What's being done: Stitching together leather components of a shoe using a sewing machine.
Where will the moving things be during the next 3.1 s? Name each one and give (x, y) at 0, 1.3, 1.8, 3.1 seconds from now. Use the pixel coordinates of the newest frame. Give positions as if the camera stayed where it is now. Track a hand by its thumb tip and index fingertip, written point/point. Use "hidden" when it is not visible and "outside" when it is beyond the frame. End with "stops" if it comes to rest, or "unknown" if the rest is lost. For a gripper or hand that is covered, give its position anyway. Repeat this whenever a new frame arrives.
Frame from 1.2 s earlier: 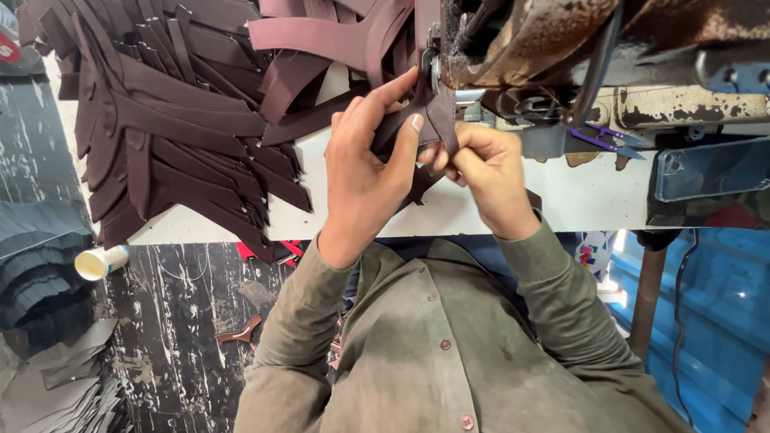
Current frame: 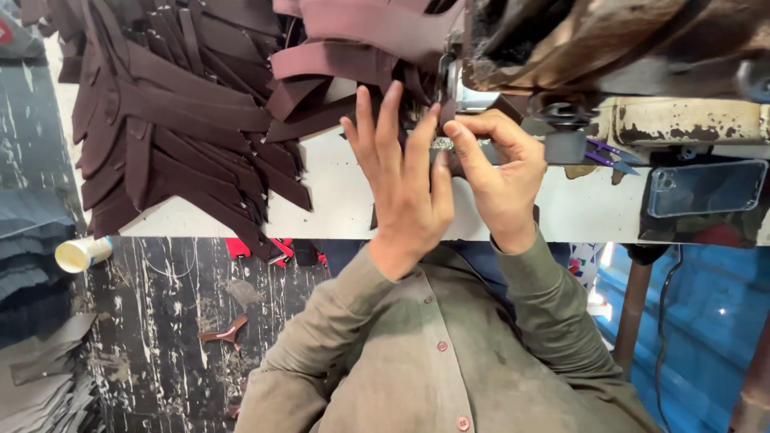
dark brown Y-shaped leather strap: (433, 106) (389, 103) (389, 103) hidden
dark brown Y-shaped leather strap: (375, 216) (438, 206) (441, 173) (449, 107)
left hand: (441, 157)/(432, 111) (441, 156)/(432, 102) (440, 116)/(437, 72) (427, 117)/(437, 67)
right hand: (451, 130)/(452, 124) (443, 235)/(464, 202) (445, 206)/(463, 165) (461, 153)/(488, 109)

